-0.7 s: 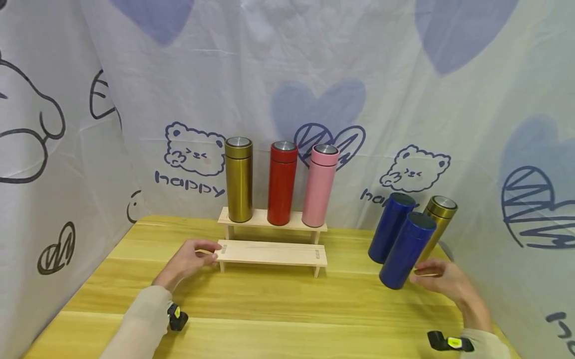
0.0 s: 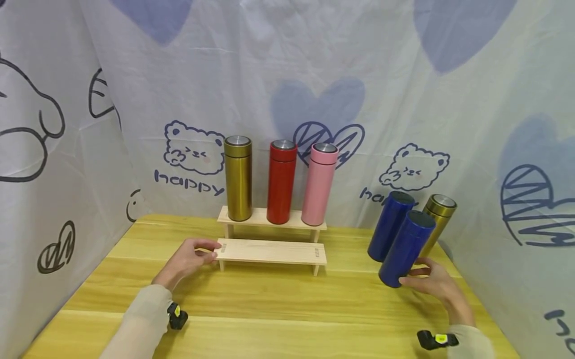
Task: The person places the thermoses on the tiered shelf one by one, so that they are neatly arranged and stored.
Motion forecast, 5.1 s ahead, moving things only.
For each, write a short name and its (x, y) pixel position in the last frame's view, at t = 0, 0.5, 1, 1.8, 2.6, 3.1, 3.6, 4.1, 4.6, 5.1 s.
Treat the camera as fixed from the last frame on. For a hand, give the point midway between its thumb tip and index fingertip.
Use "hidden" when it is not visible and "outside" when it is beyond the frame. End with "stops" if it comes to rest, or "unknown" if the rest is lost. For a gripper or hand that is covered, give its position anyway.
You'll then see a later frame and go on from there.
blue thermos: (407, 249) (407, 249) (407, 249) (406, 249) (395, 242) (384, 234) (369, 229) (356, 223) (342, 217) (322, 217)
right hand: (399, 264) (395, 263) (394, 259) (392, 260) (378, 253) (369, 247) (358, 243) (346, 237) (334, 233) (317, 232)

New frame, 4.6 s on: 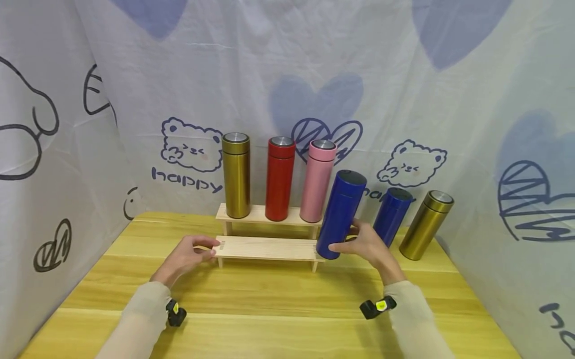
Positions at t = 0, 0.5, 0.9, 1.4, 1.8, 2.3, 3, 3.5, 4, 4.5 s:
blue thermos: (341, 214) (321, 215) (307, 214) (289, 212) (276, 210) (263, 211) (248, 211) (240, 212) (236, 212) (235, 212)
right hand: (332, 229) (315, 229) (302, 228) (284, 225) (275, 227) (263, 228) (250, 227) (243, 228) (241, 228) (238, 228)

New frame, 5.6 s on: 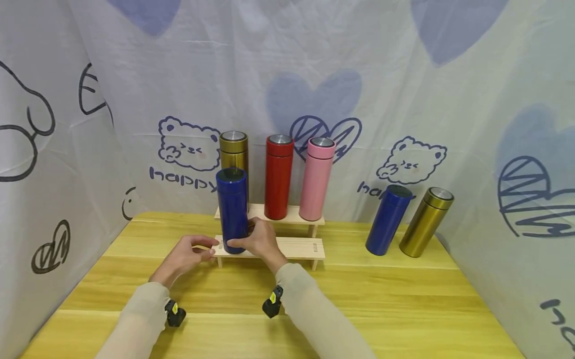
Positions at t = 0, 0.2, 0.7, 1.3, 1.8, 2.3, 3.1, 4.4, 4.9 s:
right hand: (238, 230) (239, 230) (257, 229) (295, 227) (325, 228) (349, 233) (374, 236) (382, 241) (379, 241)

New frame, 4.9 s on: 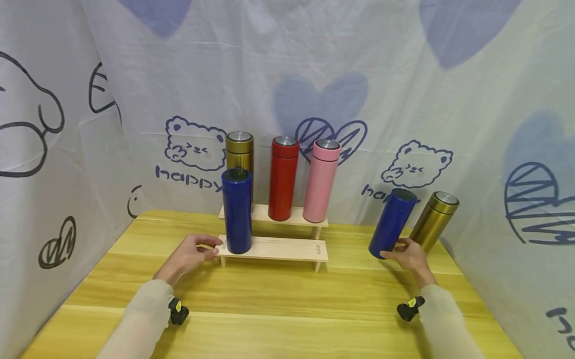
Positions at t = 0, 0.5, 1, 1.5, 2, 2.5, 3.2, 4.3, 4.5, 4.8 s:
blue thermos: (393, 223) (392, 223) (392, 223) (392, 223) (389, 223) (385, 221) (380, 218) (364, 215) (361, 214) (356, 214)
right hand: (382, 245) (381, 241) (379, 239) (379, 239) (377, 238) (375, 235) (371, 235) (356, 232) (353, 231) (348, 231)

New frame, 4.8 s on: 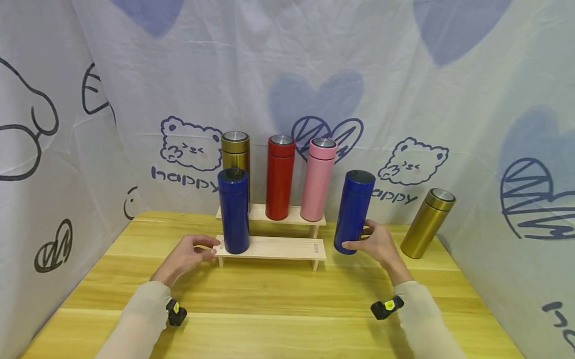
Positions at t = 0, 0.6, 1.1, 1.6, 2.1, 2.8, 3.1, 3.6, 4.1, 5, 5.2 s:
blue thermos: (353, 212) (342, 212) (331, 212) (320, 211) (310, 213) (299, 213) (295, 214) (288, 214) (283, 214) (278, 215) (277, 215)
right hand: (346, 229) (335, 229) (323, 230) (313, 230) (304, 232) (295, 234) (291, 233) (286, 232) (282, 233) (276, 234) (276, 235)

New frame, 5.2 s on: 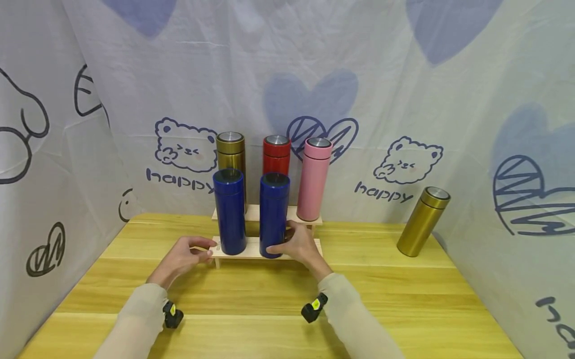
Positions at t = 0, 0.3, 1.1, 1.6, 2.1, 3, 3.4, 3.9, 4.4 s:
right hand: (273, 235) (272, 234) (272, 233) (271, 232) (281, 230) (314, 227) (329, 228) (358, 233) (380, 237)

